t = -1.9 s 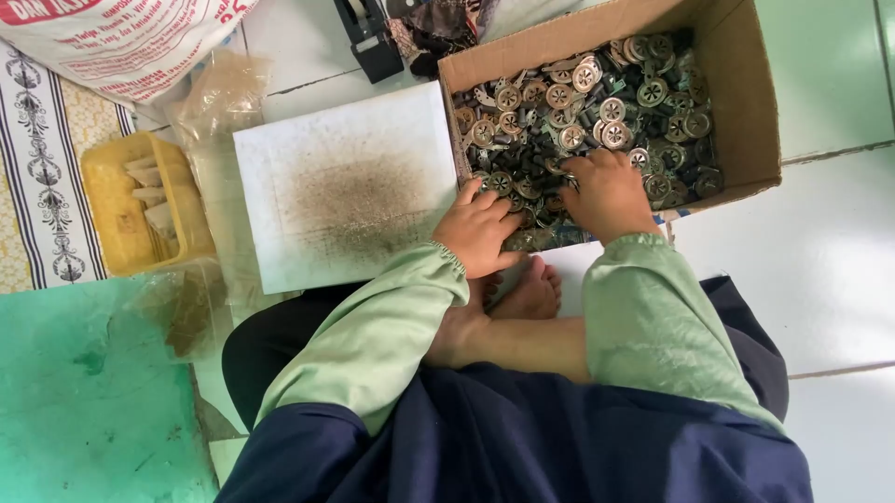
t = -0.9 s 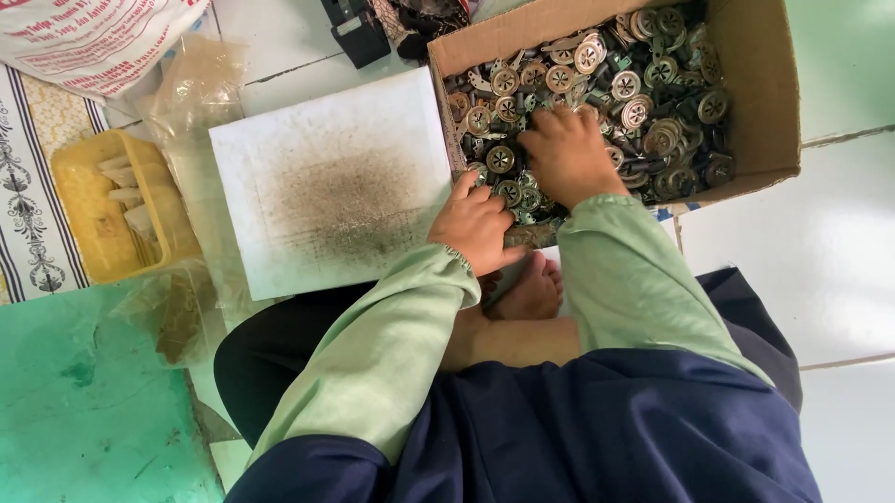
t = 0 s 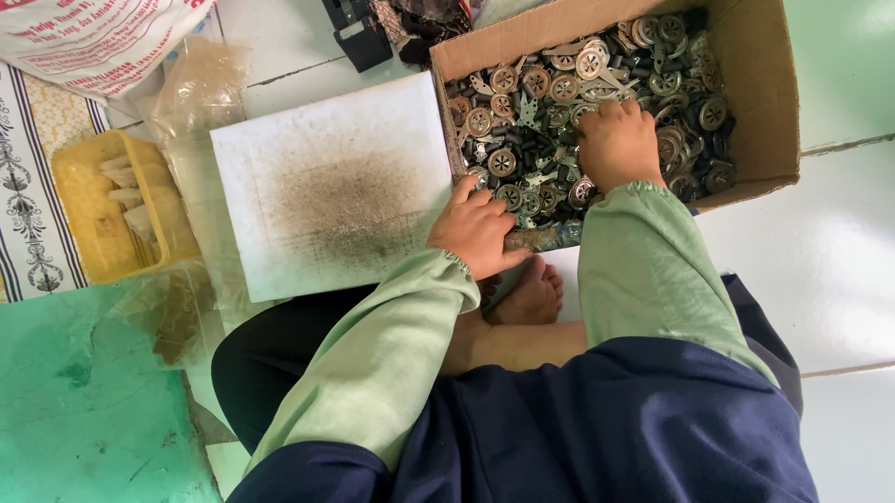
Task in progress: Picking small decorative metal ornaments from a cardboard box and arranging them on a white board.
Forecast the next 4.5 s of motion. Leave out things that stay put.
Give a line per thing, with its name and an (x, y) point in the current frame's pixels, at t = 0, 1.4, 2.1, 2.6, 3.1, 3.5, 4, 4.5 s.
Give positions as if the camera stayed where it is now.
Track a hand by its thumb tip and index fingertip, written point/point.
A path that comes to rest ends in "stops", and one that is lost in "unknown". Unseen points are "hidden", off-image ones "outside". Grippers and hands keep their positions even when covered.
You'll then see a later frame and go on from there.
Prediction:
small flat greenish metal plate: hidden hidden hidden hidden hidden (558, 180) (399, 207) (369, 209)
left hand: (527, 252)/(503, 230) (531, 228)/(521, 214) (522, 195)/(527, 196) (528, 213)/(532, 208) (528, 232)/(532, 229) (512, 247)/(511, 244) (405, 252)/(406, 245) (359, 231)/(355, 220)
right hand: (585, 136)/(589, 130) (597, 174)/(590, 165) (595, 148)/(585, 141) (565, 157)/(566, 156) (568, 193)/(565, 183) (569, 193)/(567, 188) (395, 209)/(393, 202) (378, 216)/(371, 206)

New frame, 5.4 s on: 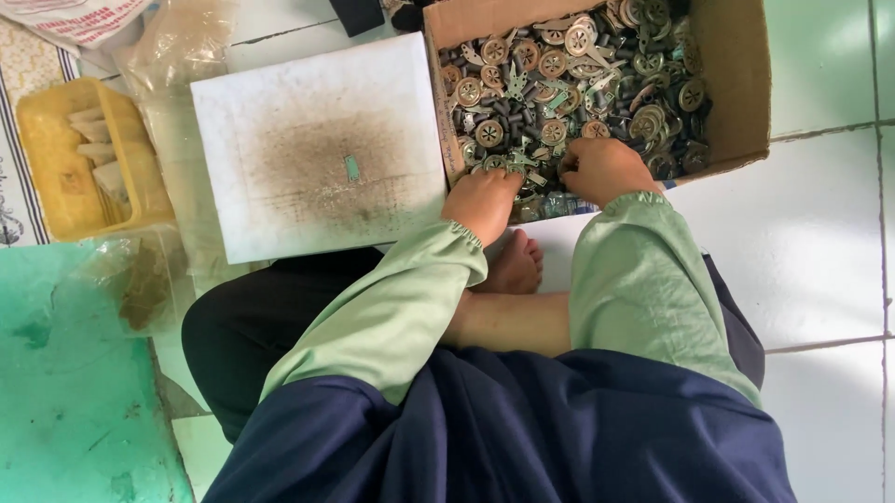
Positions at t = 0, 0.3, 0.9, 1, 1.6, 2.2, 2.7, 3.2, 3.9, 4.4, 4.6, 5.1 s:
small flat greenish metal plate: hidden hidden hidden hidden hidden hidden hidden hidden (471, 199) (389, 198) (384, 178) (376, 176)
left hand: (502, 194)/(510, 189) (507, 191)/(524, 182) (507, 193)/(513, 193) (507, 192)/(511, 194) (506, 196)/(511, 195) (506, 196)/(513, 196) (506, 195)/(513, 196) (501, 195)/(512, 194) (464, 208)/(466, 193) (377, 206)/(378, 192) (352, 194)/(348, 174) (356, 205)/(352, 187)
right hand: (569, 174)/(570, 165) (556, 169)/(565, 145) (573, 155)/(575, 153) (563, 155)/(561, 151) (573, 149)/(566, 150) (563, 157)/(577, 147) (568, 156)/(575, 150) (566, 152)/(572, 147) (483, 206)/(478, 199) (394, 208)/(394, 200) (394, 183)/(396, 177) (392, 179)/(387, 165)

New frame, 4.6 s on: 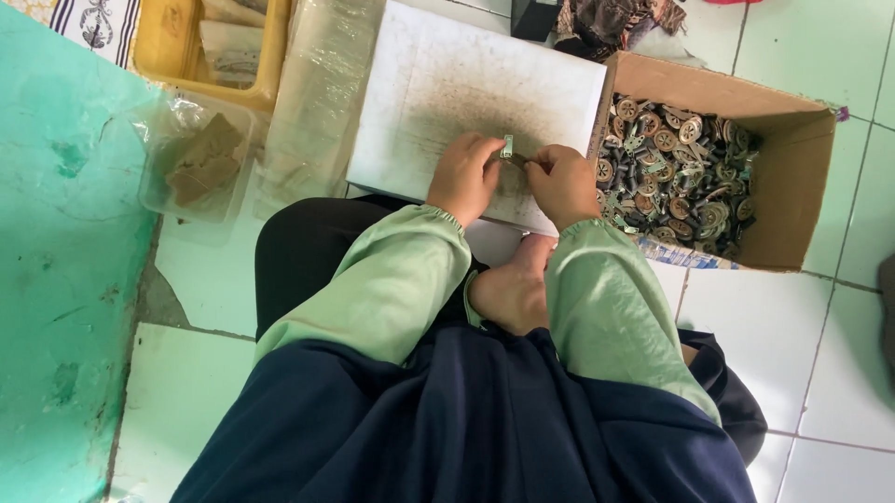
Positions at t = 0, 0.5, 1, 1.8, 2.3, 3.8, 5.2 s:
small flat greenish metal plate: hidden hidden hidden hidden hidden (568, 208) (484, 164)
left hand: (495, 160)/(502, 141) (502, 171)/(514, 154) (641, 232)/(646, 223) (647, 241)/(638, 237) (625, 205)/(617, 192) (567, 206)/(570, 197) (631, 205)/(632, 196)
right hand: (531, 167)/(530, 163) (540, 162)/(540, 149) (716, 211)/(709, 197) (637, 203)/(634, 202) (653, 200)/(641, 201) (606, 199)/(605, 187) (651, 194)/(647, 186)

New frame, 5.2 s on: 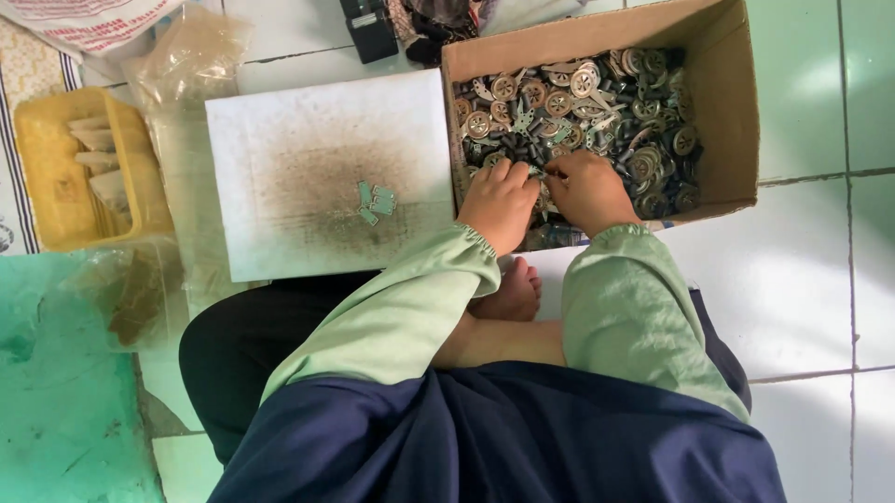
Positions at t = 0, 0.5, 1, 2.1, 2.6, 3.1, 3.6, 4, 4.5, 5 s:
small flat greenish metal plate: hidden hidden hidden hidden hidden hidden hidden (542, 158) (399, 219) (400, 207)
left hand: (528, 200)/(527, 190) (506, 192)/(521, 169) (515, 204)/(527, 198) (502, 217)/(502, 209) (501, 218)/(497, 215) (504, 216)/(498, 215) (505, 218)/(499, 215) (512, 207)/(503, 219) (378, 233)/(378, 232) (373, 229)/(367, 222)
right hand: (554, 176)/(550, 167) (562, 145)/(570, 128) (570, 162)/(571, 162) (552, 157)/(541, 153) (558, 172)/(545, 180) (574, 156)/(565, 153) (549, 165)/(555, 150) (549, 159)/(550, 154) (406, 214)/(401, 207) (398, 211)/(396, 196)

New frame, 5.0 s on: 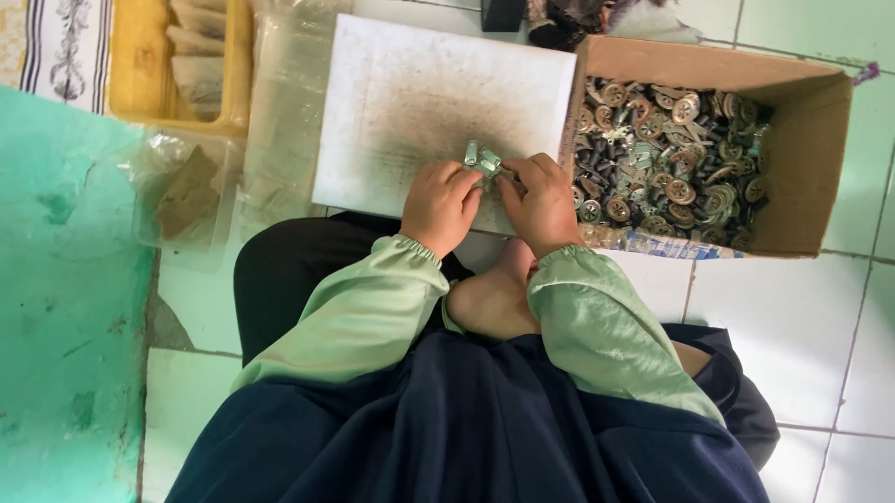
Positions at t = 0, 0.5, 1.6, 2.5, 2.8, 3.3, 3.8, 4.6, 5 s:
small flat greenish metal plate: (503, 175) (470, 184) stops
small flat greenish metal plate: hidden hidden hidden (625, 176) (618, 184) (470, 164) (446, 145) (447, 155) (447, 155)
left hand: (478, 187)/(476, 179) (620, 195)/(611, 196) (592, 201)/(597, 189) (609, 181)/(619, 163) (610, 186)/(614, 177) (458, 169)/(458, 161) (442, 153)/(442, 148) (608, 216)/(611, 204) (604, 194)/(611, 175)
right hand: (501, 178)/(505, 163) (655, 166)/(655, 154) (626, 182)/(633, 172) (641, 183)/(636, 179) (624, 198)/(621, 187) (483, 173)/(488, 156) (456, 148)/(454, 141) (650, 176)/(644, 166) (633, 168)/(645, 145)

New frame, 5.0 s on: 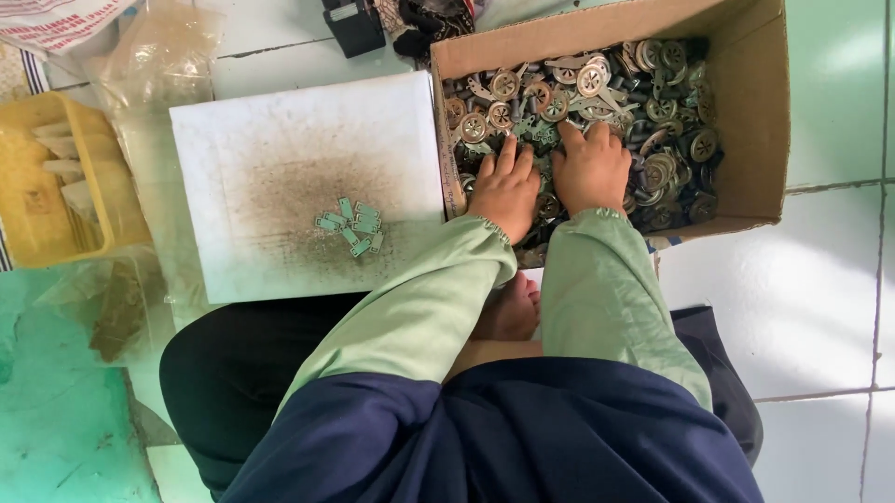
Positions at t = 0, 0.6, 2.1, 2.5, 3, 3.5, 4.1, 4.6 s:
small flat greenish metal plate: hidden hidden hidden hidden (537, 188) (361, 283) (319, 236) (336, 243)
left hand: (528, 198)/(532, 173) (531, 191)/(532, 180) (533, 190)/(533, 177) (529, 190)/(533, 182) (529, 197)/(532, 177) (364, 285)/(356, 274) (311, 250)/(303, 238) (439, 299)/(435, 297)
right hand: (557, 156)/(564, 127) (556, 159)/(564, 136) (563, 150)/(569, 132) (576, 142)/(577, 135) (548, 205)/(549, 181) (374, 287)/(369, 272) (347, 239)/(340, 227) (477, 248)/(470, 232)

